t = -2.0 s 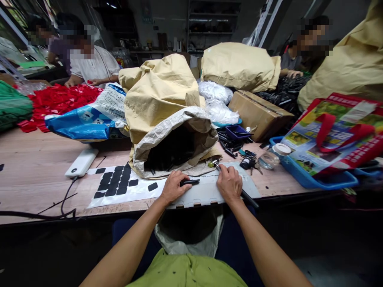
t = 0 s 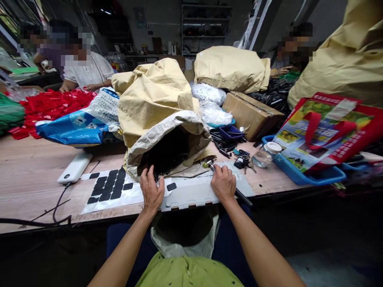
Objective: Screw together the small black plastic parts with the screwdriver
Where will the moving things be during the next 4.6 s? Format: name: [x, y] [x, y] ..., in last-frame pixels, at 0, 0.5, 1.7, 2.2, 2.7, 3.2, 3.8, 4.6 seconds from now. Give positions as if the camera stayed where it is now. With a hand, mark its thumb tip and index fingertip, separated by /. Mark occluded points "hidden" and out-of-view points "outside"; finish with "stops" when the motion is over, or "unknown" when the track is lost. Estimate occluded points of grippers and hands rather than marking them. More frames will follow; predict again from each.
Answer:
small hammer with metal shaft and black grip: [229, 185] [229, 184] [217, 196] [206, 207] [222, 190] [230, 180] stops
small black plastic part: hidden [148, 173] [183, 184] [183, 184] [183, 184] [199, 220] hidden hidden
left hand: [160, 174]/[153, 164] [157, 172]/[153, 174] [185, 188]/[186, 183] [185, 187]/[185, 183] [186, 188]/[185, 183] [198, 217]/[199, 213] [179, 190]/[180, 196] [166, 178]/[166, 175]
right hand: [216, 172]/[215, 166] [216, 172]/[215, 166] [210, 182]/[206, 175] [196, 191]/[192, 184] [212, 175]/[209, 169] [216, 169]/[215, 164] stops

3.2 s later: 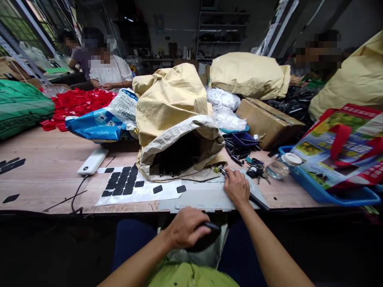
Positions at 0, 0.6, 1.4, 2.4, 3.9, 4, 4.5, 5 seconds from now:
small black plastic part: hidden hidden [172, 176] [199, 218] [211, 228] [213, 226] [215, 239] [213, 236]
left hand: [208, 223]/[209, 219] [190, 193]/[190, 200] [176, 180]/[177, 176] [191, 218]/[200, 217] [209, 228]/[217, 228] [209, 227]/[217, 227] [205, 238]/[218, 236] [206, 239]/[216, 234]
right hand: [227, 176]/[226, 170] [227, 176]/[227, 171] [227, 177]/[228, 169] [197, 219]/[196, 216] [224, 221]/[221, 234] [227, 227]/[221, 234] [214, 241]/[222, 249] [211, 240]/[220, 245]

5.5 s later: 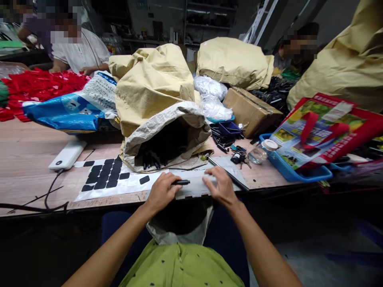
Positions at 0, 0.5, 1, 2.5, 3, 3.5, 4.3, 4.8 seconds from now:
small black plastic part: [180, 183] [181, 175] [180, 175] [180, 175] [179, 172] [180, 176] hidden hidden
left hand: [181, 186]/[183, 183] [182, 178]/[182, 172] [181, 177]/[182, 172] [183, 176]/[182, 173] [181, 172]/[181, 174] [182, 179]/[180, 175] [189, 224]/[189, 217] [158, 166]/[161, 163]
right hand: [205, 179]/[205, 175] [212, 165]/[216, 162] [217, 165]/[216, 161] [223, 161]/[221, 155] unknown

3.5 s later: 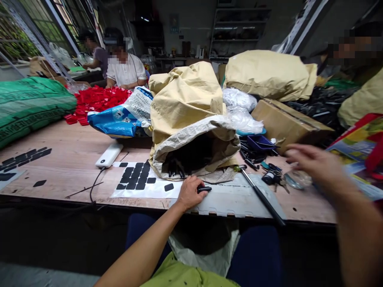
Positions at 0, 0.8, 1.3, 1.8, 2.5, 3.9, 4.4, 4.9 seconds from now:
small black plastic part: hidden hidden hidden [209, 188] [208, 193] [210, 195] [212, 194] [213, 196]
left hand: [205, 193]/[203, 188] [209, 245]/[208, 237] [181, 176]/[184, 173] [211, 190]/[212, 188] [207, 195]/[209, 195] [208, 196]/[211, 188] [210, 194]/[211, 196] [208, 195]/[211, 197]
right hand: [280, 150]/[278, 151] [235, 170]/[238, 163] [235, 171]/[239, 163] [222, 183]/[217, 180] [212, 191]/[213, 196] [210, 199]/[210, 194] [212, 195]/[212, 197] [210, 197]/[213, 199]

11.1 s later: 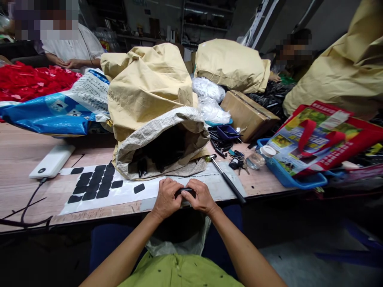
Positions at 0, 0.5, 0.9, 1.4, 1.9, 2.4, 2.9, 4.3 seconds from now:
left hand: [181, 193]/[184, 191] [188, 197]/[186, 188] [187, 190]/[186, 188] stops

